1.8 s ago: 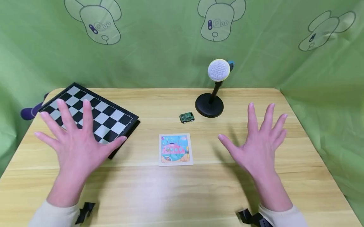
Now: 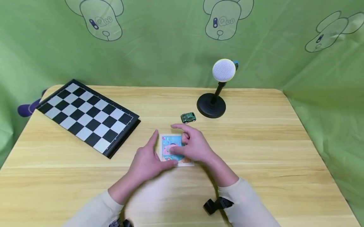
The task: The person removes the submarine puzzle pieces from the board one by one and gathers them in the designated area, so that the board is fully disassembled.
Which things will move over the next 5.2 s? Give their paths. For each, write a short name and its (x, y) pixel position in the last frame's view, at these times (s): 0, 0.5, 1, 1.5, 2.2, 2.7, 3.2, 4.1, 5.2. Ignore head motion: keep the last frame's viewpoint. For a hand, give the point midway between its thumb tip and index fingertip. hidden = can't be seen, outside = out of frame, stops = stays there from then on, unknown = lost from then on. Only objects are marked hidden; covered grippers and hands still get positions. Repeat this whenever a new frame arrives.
right hand: (180, 137) (177, 143) (176, 144) (176, 145) (176, 144) (177, 144) (178, 144) (179, 142) (180, 140)

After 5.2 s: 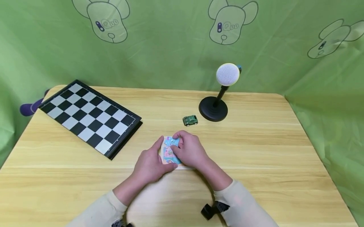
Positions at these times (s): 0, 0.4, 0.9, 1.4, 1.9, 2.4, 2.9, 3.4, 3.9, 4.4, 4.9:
blue and purple corner puzzle piece: (170, 141) (175, 140) (180, 140) (192, 140) (201, 140) (208, 140) stops
right hand: (181, 142) (185, 140) (192, 141) (203, 141) (213, 141) (219, 141) (218, 141) (219, 141) (218, 140) (203, 143) (189, 146)

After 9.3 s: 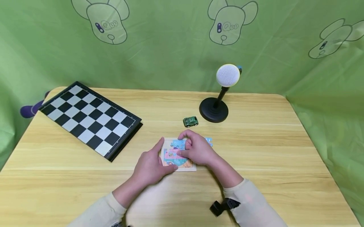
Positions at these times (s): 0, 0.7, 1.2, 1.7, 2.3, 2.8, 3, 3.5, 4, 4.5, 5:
blue edge puzzle piece: (178, 144) (178, 147) (178, 148) (182, 151) (196, 152) (211, 151) (215, 151) (224, 146) (222, 143) stops
right hand: (187, 146) (187, 147) (187, 149) (192, 152) (205, 154) (220, 153) (225, 152) (233, 147) (231, 144) stops

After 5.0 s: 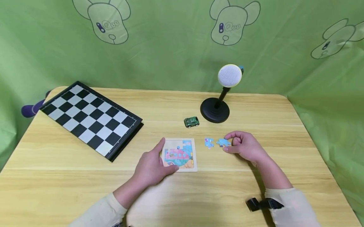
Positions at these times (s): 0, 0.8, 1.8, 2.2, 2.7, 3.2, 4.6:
right hand: (232, 144) (224, 145) (194, 151) (193, 151) (194, 151) (194, 152) (196, 151)

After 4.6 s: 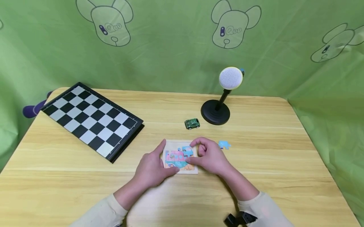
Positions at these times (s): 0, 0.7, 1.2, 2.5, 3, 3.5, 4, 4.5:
blue and pink corner puzzle piece: (187, 151) (208, 153) (226, 150) (236, 145) stops
right hand: (197, 152) (217, 155) (235, 151) (245, 146) (243, 145) (244, 144) (234, 144) (212, 147)

